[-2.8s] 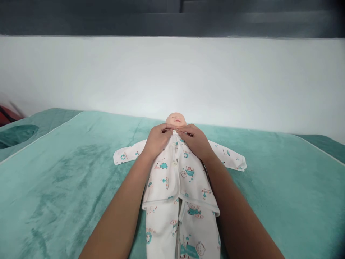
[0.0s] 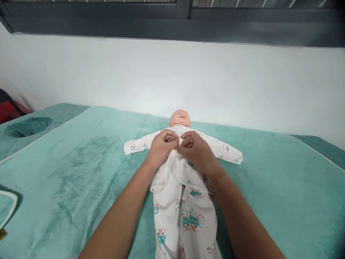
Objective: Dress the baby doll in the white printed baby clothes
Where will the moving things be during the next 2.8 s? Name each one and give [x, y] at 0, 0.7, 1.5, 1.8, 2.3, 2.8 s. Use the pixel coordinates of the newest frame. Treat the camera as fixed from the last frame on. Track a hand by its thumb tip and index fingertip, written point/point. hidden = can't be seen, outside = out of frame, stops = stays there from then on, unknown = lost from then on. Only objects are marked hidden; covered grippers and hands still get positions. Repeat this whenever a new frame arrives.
right hand: [178, 147]/[180, 140] [187, 142]/[184, 140] [183, 143]/[183, 140] [181, 146]/[182, 140] [179, 148]/[181, 142] [177, 149]/[179, 141]

